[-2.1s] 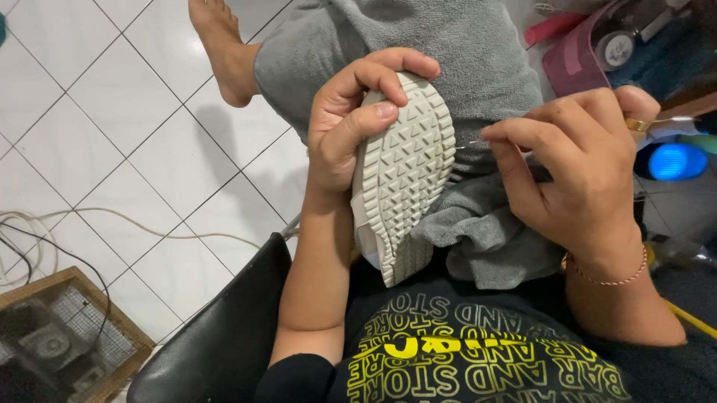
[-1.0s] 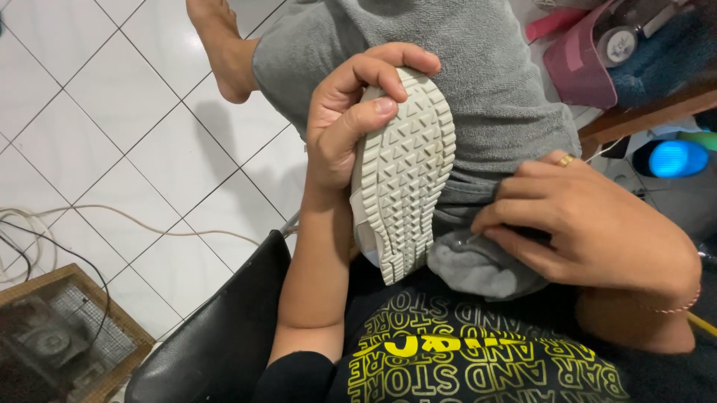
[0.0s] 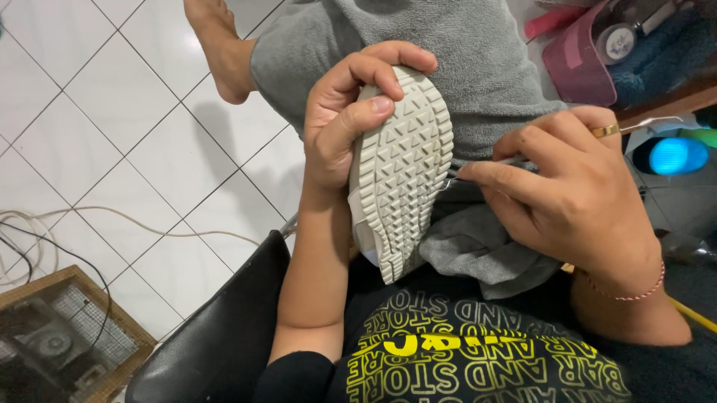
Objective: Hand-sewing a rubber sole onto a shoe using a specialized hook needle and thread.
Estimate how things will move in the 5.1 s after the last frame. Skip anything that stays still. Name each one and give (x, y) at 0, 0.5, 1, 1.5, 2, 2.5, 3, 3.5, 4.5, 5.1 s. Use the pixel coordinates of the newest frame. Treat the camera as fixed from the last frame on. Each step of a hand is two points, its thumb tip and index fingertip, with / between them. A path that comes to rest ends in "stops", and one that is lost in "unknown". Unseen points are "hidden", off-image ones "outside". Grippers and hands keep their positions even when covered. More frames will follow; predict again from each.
thin metal hook tool: (547, 153) (553, 153) (553, 152) (548, 156) (555, 149) (556, 147) (557, 147) (562, 143) stops
right hand: (478, 164)/(464, 174) (488, 151)/(470, 169) (495, 148)/(471, 169) (476, 156)/(463, 172) (484, 149)/(470, 166) (486, 145)/(469, 163) (484, 147)/(471, 165) (492, 143)/(477, 156) stops

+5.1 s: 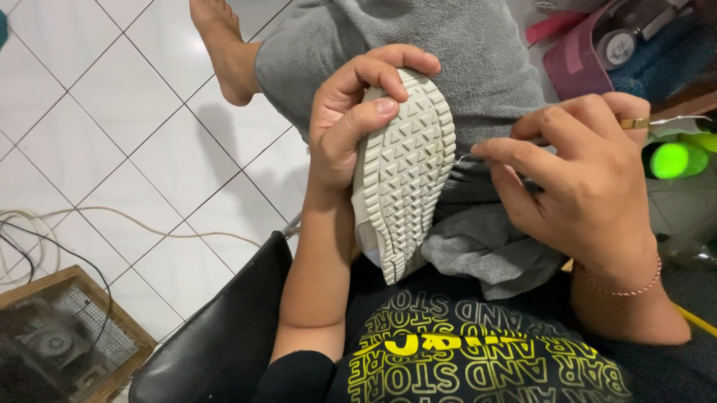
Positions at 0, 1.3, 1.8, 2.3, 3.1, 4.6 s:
thin metal hook tool: (563, 141) (564, 129) (575, 128) (592, 122) (586, 125) (576, 127)
right hand: (496, 141)/(481, 153) (494, 125)/(479, 138) (509, 124)/(496, 137) (528, 119)/(519, 128) (521, 123)/(508, 131) (512, 131)/(501, 132)

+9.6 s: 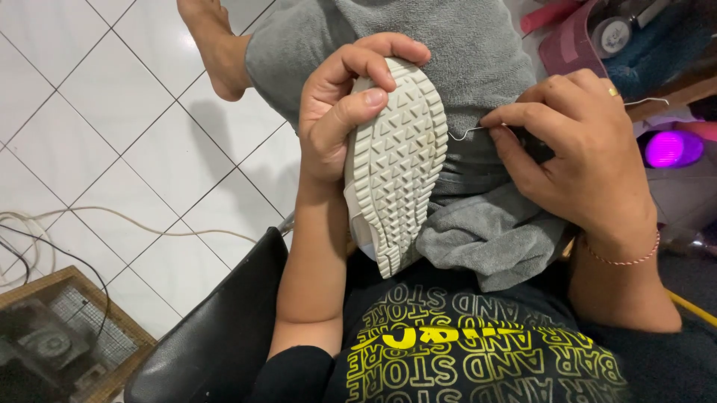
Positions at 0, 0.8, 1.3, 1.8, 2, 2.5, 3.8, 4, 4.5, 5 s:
white sneaker with rubber sole: (395, 165) (395, 163) (395, 164) (393, 164) (393, 163) (392, 163) (402, 167) (390, 230) (366, 280) (370, 284)
thin metal hook tool: (557, 116) (558, 116) (558, 122) (547, 132) (545, 133) (542, 133) (598, 86) (581, 116) (543, 57) (588, 29)
left hand: (380, 100)/(387, 88) (380, 98)/(390, 90) (378, 100)/(386, 92) (376, 97)/(387, 92) (376, 98)/(387, 92) (378, 97)/(386, 91) outside (367, 67)/(333, 76) (322, 145)/(360, 115) (352, 126)/(378, 89)
right hand: (496, 122)/(487, 122) (499, 121)/(491, 122) (497, 127)/(492, 127) (491, 137)/(473, 144) (490, 140)/(471, 146) (483, 140)/(466, 151) (511, 103)/(501, 106) (486, 164)/(479, 164) (436, 115)/(427, 135) (498, 92)/(491, 124)

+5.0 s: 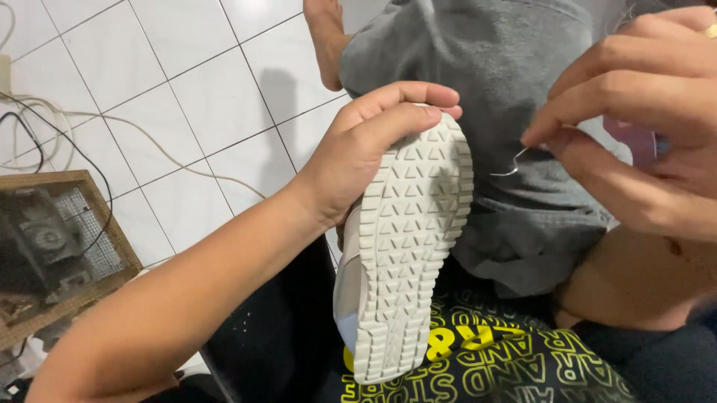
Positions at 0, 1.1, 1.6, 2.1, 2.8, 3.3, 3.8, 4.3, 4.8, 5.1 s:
white sneaker with rubber sole: (401, 241) (433, 251) (429, 254) (427, 254) (435, 248) (433, 241) (436, 229) (440, 222) (443, 215) (444, 214)
thin metal hook tool: (611, 95) (565, 148) (558, 157) (555, 162) (588, 123) (567, 135) (560, 139) (556, 149) stops
left hand: (434, 116)/(457, 103) (483, 127)/(497, 134) (485, 130)/(495, 131) (479, 124)/(497, 138) (475, 141)/(501, 135) (469, 139)/(494, 133) stops
right hand: (542, 124)/(531, 143) (533, 169)/(511, 178) (521, 196)/(507, 202) (514, 199)/(499, 193) (533, 145)/(530, 143) (521, 165)/(512, 174) (506, 178)/(515, 181) (497, 187)/(508, 182) (498, 179)/(508, 180) (498, 186)/(513, 186)

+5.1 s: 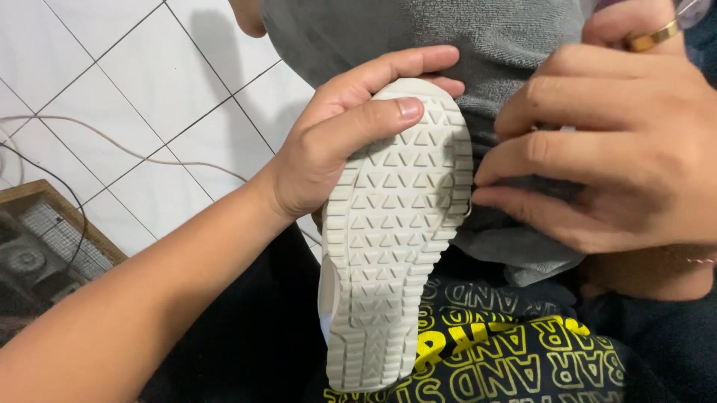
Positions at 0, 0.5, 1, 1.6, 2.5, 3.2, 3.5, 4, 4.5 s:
white sneaker with rubber sole: (391, 231) (390, 230) (391, 231) (387, 243) (386, 247) (378, 252) (379, 251) (384, 248) (382, 246)
thin metal hook tool: (566, 110) (555, 111) (556, 114) (552, 128) (555, 130) (539, 142) (541, 141) (577, 123) (551, 117)
right hand: (467, 186)/(490, 176) (460, 185)/(482, 176) (462, 185)/(482, 177) (451, 210)/(480, 193) (454, 215)/(473, 198) (439, 231)/(470, 218) (439, 230)/(474, 211) (475, 184)/(483, 164) (471, 149)/(450, 149)

